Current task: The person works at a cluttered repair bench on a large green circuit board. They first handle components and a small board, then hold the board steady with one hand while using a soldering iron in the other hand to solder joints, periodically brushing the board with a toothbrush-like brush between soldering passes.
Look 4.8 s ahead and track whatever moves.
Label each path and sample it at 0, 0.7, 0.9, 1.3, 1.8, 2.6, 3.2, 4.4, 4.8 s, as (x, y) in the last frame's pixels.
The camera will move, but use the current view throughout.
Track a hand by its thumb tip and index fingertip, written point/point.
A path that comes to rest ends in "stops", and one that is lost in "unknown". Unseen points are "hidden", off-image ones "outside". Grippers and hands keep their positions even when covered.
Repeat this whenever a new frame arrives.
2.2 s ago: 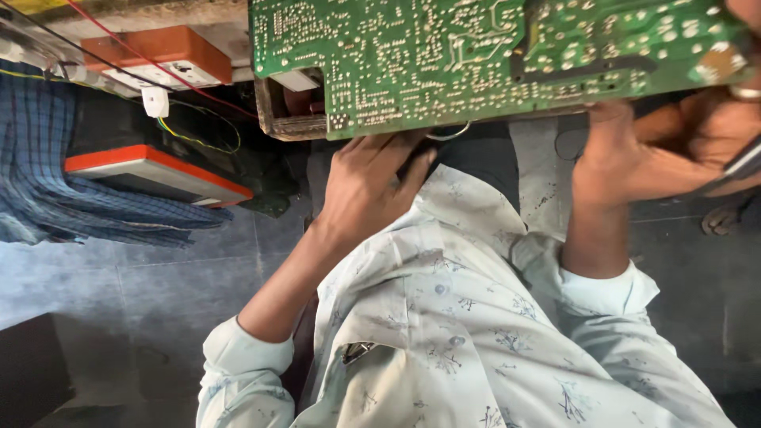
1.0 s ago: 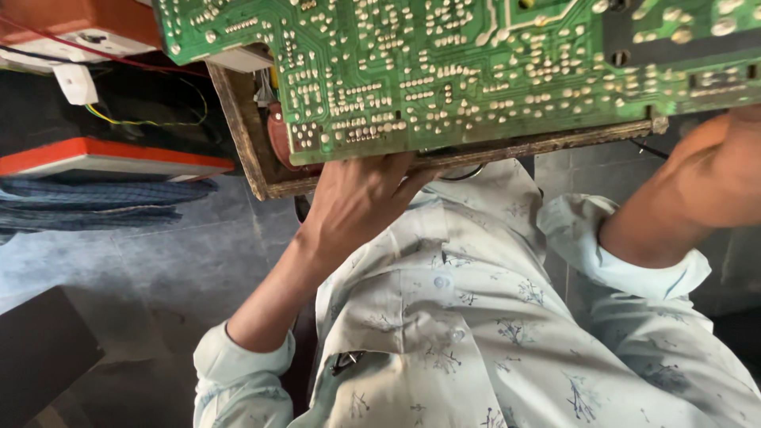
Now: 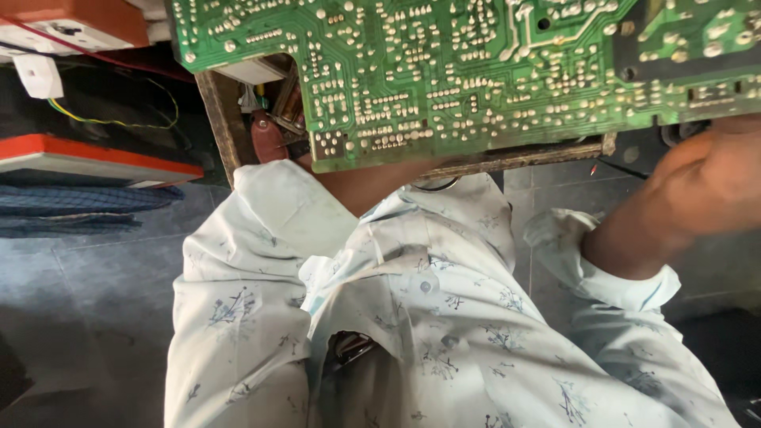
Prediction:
large green circuit board: (464, 59) (498, 23) (514, 4) outside outside outside outside stops
pink toothbrush: hidden hidden hidden (492, 145) (409, 236) (404, 139) (461, 74) (600, 86) (590, 100)
left hand: (505, 108)/(519, 79) (497, 92)/(513, 63) (475, 88)/(492, 58) (485, 163)/(496, 132) (441, 214)/(429, 190) (442, 116)/(428, 54) (515, 74)/(528, 42) (562, 167)/(649, 39) (627, 133)/(601, 128)
right hand: (663, 77)/(727, 61) (669, 58)/outside (664, 74)/outside (628, 66)/outside (617, 82)/outside (558, 82)/outside outside (624, 118)/outside outside

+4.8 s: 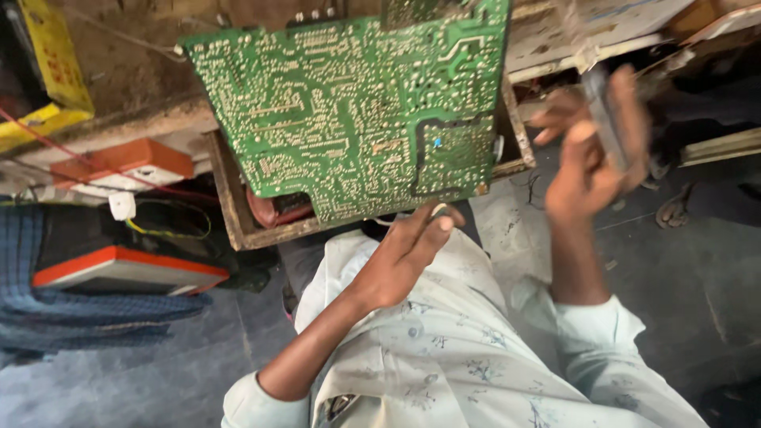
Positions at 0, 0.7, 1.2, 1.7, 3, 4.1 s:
soldering iron: (594, 86) outside outside (548, 93) (562, 70) (552, 87)
pink toothbrush: (438, 212) (354, 193) (304, 177) (354, 144) (379, 144) (383, 148)
left hand: (447, 224)/(455, 220) (360, 178)/(384, 151) (293, 162)/(328, 130) (351, 161)/(360, 133) (382, 165)/(384, 133) (385, 166)/(387, 137)
right hand: (585, 131)/(617, 89) outside outside (585, 100)/(579, 97) (597, 74)/(594, 69) (574, 102)/(580, 93)

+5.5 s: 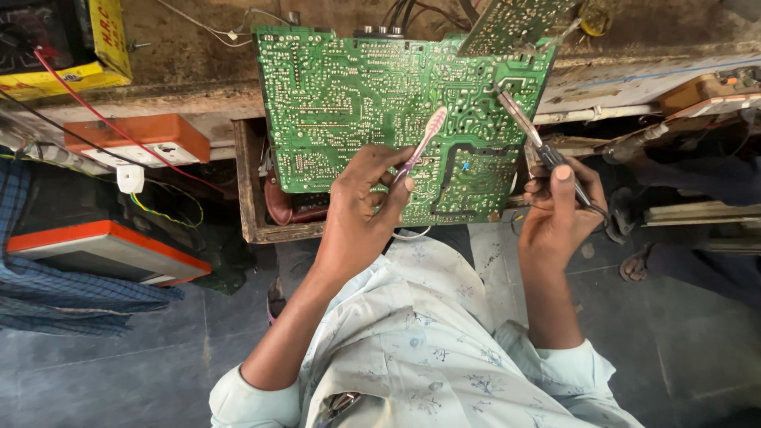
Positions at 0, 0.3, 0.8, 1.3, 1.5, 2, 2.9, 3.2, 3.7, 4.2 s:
soldering iron: (547, 153) (545, 156) (546, 156) (545, 157) (545, 156) (546, 160) (545, 158) (541, 159) (537, 161) (534, 161)
pink toothbrush: (413, 158) (415, 161) (423, 159) (427, 157) (429, 156) (429, 156) (433, 124) (441, 113) (441, 104) (438, 103)
left hand: (411, 182)/(417, 150) (407, 184)/(420, 151) (414, 185)/(418, 150) (418, 185)/(421, 155) (419, 186)/(422, 154) (419, 186)/(422, 155) (424, 148)/(424, 122) (431, 137)/(433, 115) (433, 120)/(430, 113) (433, 114)/(421, 112)
right hand: (566, 171)/(566, 162) (561, 175)/(568, 161) (555, 175)/(570, 160) (562, 176)/(562, 160) (562, 176)/(562, 162) (562, 179)/(564, 165) (565, 177)/(563, 165) (562, 178)/(556, 165) (555, 178)/(551, 165) (552, 178)/(547, 166)

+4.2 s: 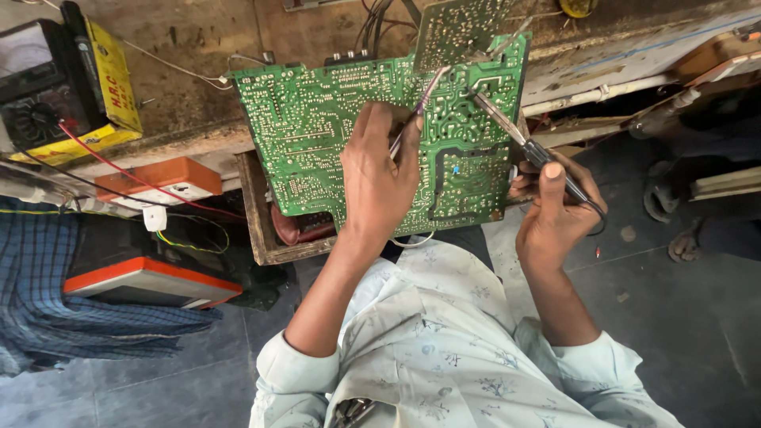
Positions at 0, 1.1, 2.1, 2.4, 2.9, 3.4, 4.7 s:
soldering iron: (534, 151) (609, 106) (633, 17) (647, 77) (516, 156) (514, 156) (509, 158)
pink toothbrush: (420, 109) (387, 136) (371, 143) (373, 144) (384, 141) (391, 138) (409, 130)
left hand: (415, 121)/(404, 120) (379, 154)/(366, 160) (369, 162)/(353, 167) (370, 159)/(355, 168) (380, 156)/(368, 160) (386, 156)/(372, 159) (401, 149)/(387, 151)
right hand: (554, 166)/(550, 154) (628, 119)/(618, 120) (644, 31)/(654, 26) (665, 100)/(677, 86) (520, 175)/(542, 163) (514, 176)/(539, 160) (506, 176)/(529, 161)

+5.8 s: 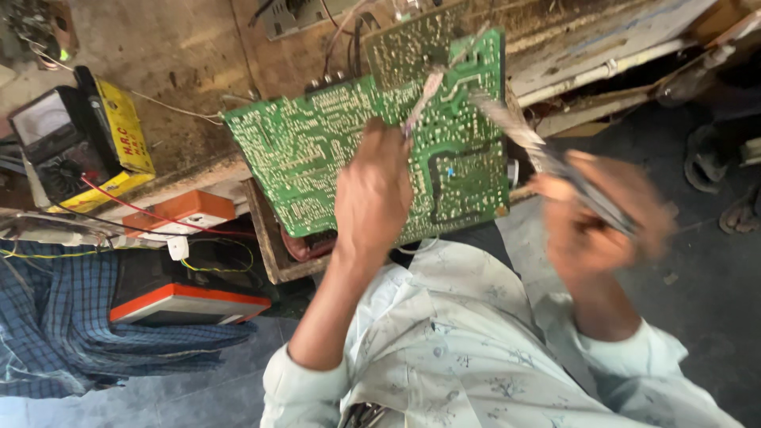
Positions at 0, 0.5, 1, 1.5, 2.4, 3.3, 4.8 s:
soldering iron: (546, 159) (596, 152) (512, 157) (502, 152) (493, 154) (550, 105) (561, 97)
pink toothbrush: (410, 122) (427, 138) (383, 133) (395, 129) (409, 115) (355, 130) (380, 129)
left hand: (401, 140)/(396, 135) (410, 165)/(415, 151) (379, 150)/(372, 153) (389, 147)/(382, 151) (401, 136)/(400, 134) (353, 150)/(344, 155) (377, 146)/(367, 154)
right hand: (552, 174)/(583, 149) (609, 173)/(637, 158) (514, 174)/(536, 156) (502, 173)/(525, 155) (498, 175)/(519, 162) (579, 111)/(582, 100) (590, 103)/(584, 91)

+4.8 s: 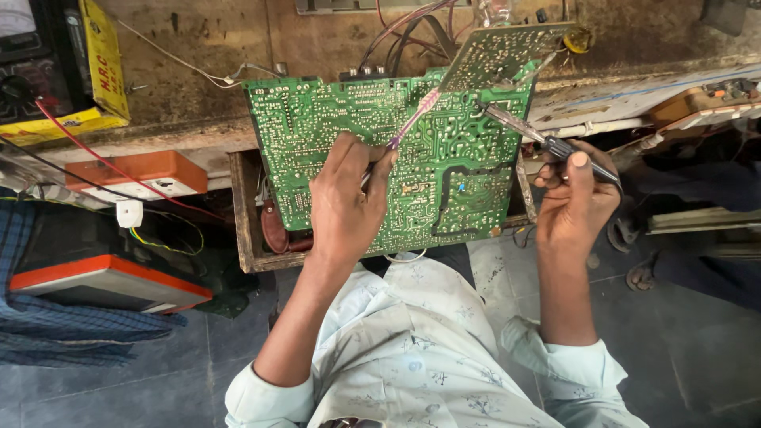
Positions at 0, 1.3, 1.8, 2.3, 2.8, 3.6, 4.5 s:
soldering iron: (555, 146) (560, 146) (568, 143) (575, 144) (582, 140) (586, 132) (565, 140)
pink toothbrush: (398, 137) (405, 136) (413, 132) (414, 132) (422, 129) (431, 126) (429, 129)
left hand: (392, 153)/(379, 158) (398, 151)/(386, 158) (405, 151)/(394, 154) (404, 150)/(397, 152) (415, 148)/(403, 151) (421, 145)/(409, 147) (421, 146)/(411, 149)
right hand: (580, 158)/(574, 146) (582, 154)/(581, 143) (597, 149)/(588, 152) (602, 147)/(590, 148) (610, 147)/(607, 145) (617, 132)/(610, 137) (594, 142)/(588, 151)

